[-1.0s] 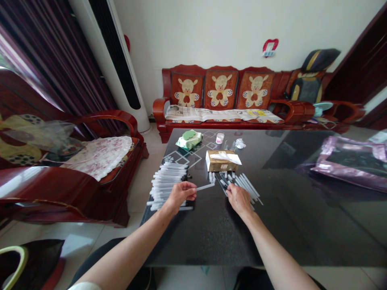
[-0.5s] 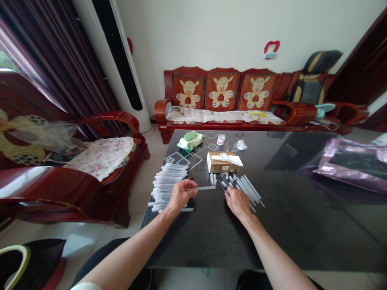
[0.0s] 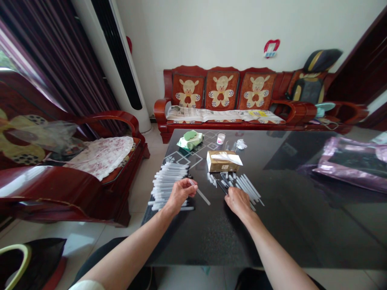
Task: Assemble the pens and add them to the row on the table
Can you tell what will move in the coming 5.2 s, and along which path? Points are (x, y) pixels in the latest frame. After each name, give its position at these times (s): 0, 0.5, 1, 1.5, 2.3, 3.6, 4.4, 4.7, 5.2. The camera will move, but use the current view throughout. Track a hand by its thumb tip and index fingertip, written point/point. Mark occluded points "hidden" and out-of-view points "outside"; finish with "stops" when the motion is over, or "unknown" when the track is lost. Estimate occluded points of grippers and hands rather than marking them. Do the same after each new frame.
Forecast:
translucent white pen: (200, 193) (195, 188) (187, 179) (191, 185) (201, 195) (200, 195) (194, 184) (195, 185) (196, 187)
thin pen refill: hidden (224, 189) (220, 204) (217, 205) hidden hidden hidden hidden hidden
left hand: (198, 186)/(196, 186) (190, 178)/(190, 180) (180, 171)/(180, 171) (187, 176)/(187, 178) (196, 186)/(195, 184) (190, 181)/(193, 182) (182, 176)/(185, 176) stops
right hand: (229, 195)/(230, 197) (227, 196)/(228, 198) (221, 205)/(222, 206) (218, 205)/(219, 207) (211, 206)/(210, 201) (243, 196)/(242, 198) (244, 194)/(244, 196) (242, 193)/(243, 195) (235, 188)/(233, 189)

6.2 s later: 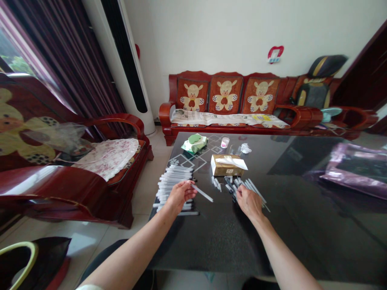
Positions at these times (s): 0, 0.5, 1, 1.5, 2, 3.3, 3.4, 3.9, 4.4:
translucent white pen: (203, 193) (203, 187) (206, 188) (207, 189) (208, 190) stops
left hand: (191, 181)/(194, 182) (191, 179)/(193, 180) (194, 180)/(195, 181) (195, 181)/(196, 182) (197, 184)/(197, 184) stops
right hand: (238, 190)/(239, 192) (230, 189)/(228, 188) (222, 194)/(220, 193) (220, 195)/(219, 193) (221, 195)/(220, 192) (224, 190)/(221, 195) (224, 189)/(221, 196) (224, 191)/(223, 195) (224, 191)/(222, 192)

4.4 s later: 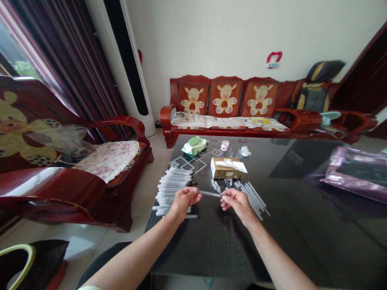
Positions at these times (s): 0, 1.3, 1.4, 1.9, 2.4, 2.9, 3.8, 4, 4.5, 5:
translucent white pen: (210, 193) (210, 193) (211, 193) (210, 193) (211, 194) (207, 198) (201, 206) (201, 206) (206, 214) (205, 213)
left hand: (198, 190)/(198, 190) (198, 189)/(198, 190) (199, 190)/(199, 190) (199, 189)/(199, 190) (199, 189)/(199, 190) (198, 187)/(199, 188) (203, 193)/(206, 193) (204, 194)/(207, 194) (214, 207)/(217, 205) (214, 209)/(217, 207)
right hand: (224, 195)/(222, 195) (224, 195)/(222, 198) (224, 194)/(223, 200) (224, 194)/(223, 200) (224, 194)/(224, 204) (217, 200)/(214, 212) (249, 202)/(247, 202) (238, 197)/(237, 196) (225, 200)/(221, 197) (222, 201)/(219, 199)

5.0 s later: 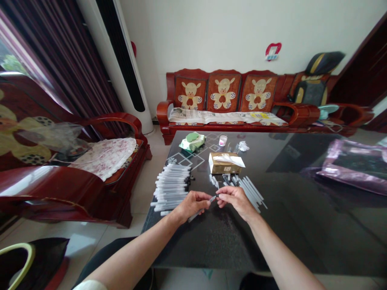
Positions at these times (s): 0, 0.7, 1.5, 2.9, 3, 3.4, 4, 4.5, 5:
translucent white pen: (203, 208) (204, 205) (199, 206) (207, 197) (219, 193) (217, 194) (209, 191) (202, 192) (203, 194)
left hand: (211, 203)/(215, 201) (211, 205)/(214, 203) (204, 193)/(203, 191) (205, 193)/(202, 190) (204, 191)/(201, 187) (204, 192)/(202, 189) (200, 185)/(198, 187) (195, 182)/(195, 181) (198, 184)/(197, 185)
right hand: (220, 195)/(217, 193) (218, 197)/(215, 197) (232, 190)/(229, 188) (214, 202)/(214, 208) (220, 197)/(221, 203) (217, 198)/(219, 199) (211, 193)/(209, 201) (209, 196)/(208, 205) (208, 198)/(208, 205)

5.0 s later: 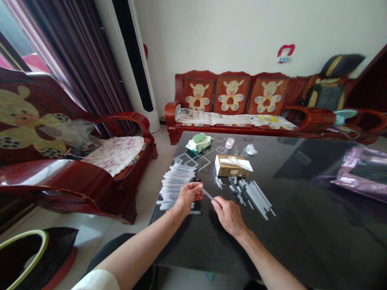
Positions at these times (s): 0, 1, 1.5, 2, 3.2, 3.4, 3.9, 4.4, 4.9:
translucent white pen barrel: hidden hidden hidden hidden hidden hidden (257, 200) (217, 206) (213, 202)
right hand: (214, 201)/(214, 207) (216, 199)/(214, 209) (216, 199)/(212, 205) (221, 196)/(217, 198) (258, 197)/(256, 199) (262, 206)/(263, 207) (259, 205)/(259, 207) (219, 210)/(221, 212) (215, 214)/(217, 220)

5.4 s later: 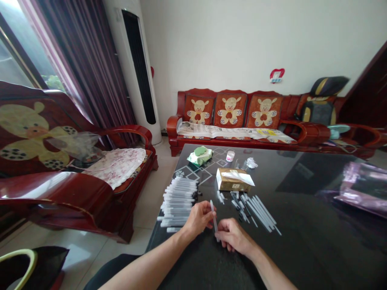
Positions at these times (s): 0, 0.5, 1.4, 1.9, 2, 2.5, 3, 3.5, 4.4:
translucent white pen barrel: (215, 220) (210, 211) (214, 224) (214, 223) (214, 223) (211, 213) stops
left hand: (217, 211)/(216, 210) (212, 202)/(210, 201) (220, 218)/(222, 214) (221, 217)/(223, 215) (219, 214)/(221, 213) (210, 203)/(210, 204) (211, 203)/(209, 204) (212, 204)/(210, 204) (213, 207)/(210, 204)
right hand: (216, 233)/(219, 238) (234, 217)/(234, 223) (240, 208)/(239, 210) (231, 210)/(227, 208) (233, 210)/(230, 208) (237, 210)/(236, 209) (258, 214)/(255, 215) (248, 209)/(243, 204) (249, 212)/(243, 204)

